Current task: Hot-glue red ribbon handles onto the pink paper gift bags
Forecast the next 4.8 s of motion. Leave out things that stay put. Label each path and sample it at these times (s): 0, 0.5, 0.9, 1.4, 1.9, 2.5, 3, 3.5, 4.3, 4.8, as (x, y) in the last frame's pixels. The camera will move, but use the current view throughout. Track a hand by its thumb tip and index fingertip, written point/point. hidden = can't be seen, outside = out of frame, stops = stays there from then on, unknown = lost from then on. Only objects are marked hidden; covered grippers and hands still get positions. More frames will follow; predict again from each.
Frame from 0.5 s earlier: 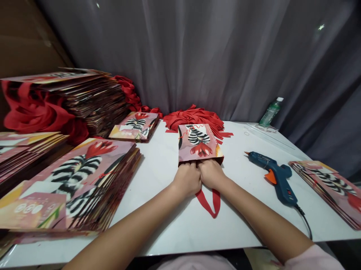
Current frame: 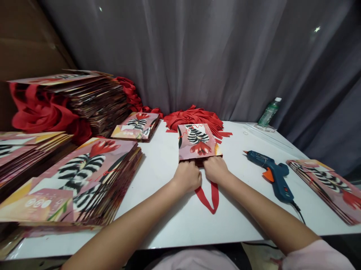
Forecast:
red ribbon handle: (209, 200) (205, 198) (202, 199) (198, 201) (201, 201) (194, 193) (196, 200) (200, 195) (200, 196) (204, 198)
left hand: (201, 171)/(196, 169) (200, 169)/(196, 169) (199, 167)/(194, 166) (197, 169)/(192, 166) (200, 168)/(192, 173) (175, 176)/(170, 186) (195, 173)/(187, 166) (189, 176)/(181, 171) (187, 169)/(184, 171) (195, 194)/(197, 198)
right hand: (204, 166)/(203, 166) (209, 165)/(206, 165) (205, 166)/(202, 165) (197, 167)/(193, 161) (209, 166)/(207, 168) (203, 180)/(207, 189) (199, 173)/(199, 167) (201, 174)/(198, 172) (203, 170)/(201, 163) (206, 177)/(204, 177)

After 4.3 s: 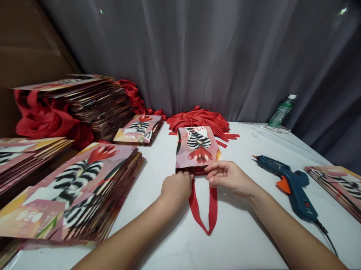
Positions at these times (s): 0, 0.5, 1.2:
red ribbon handle: (205, 208) (209, 210) (208, 216)
left hand: (190, 176)/(187, 177) (199, 204)/(201, 209) (201, 177)/(199, 170)
right hand: (207, 181)/(205, 171) (211, 186)/(209, 185) (206, 177)/(201, 169)

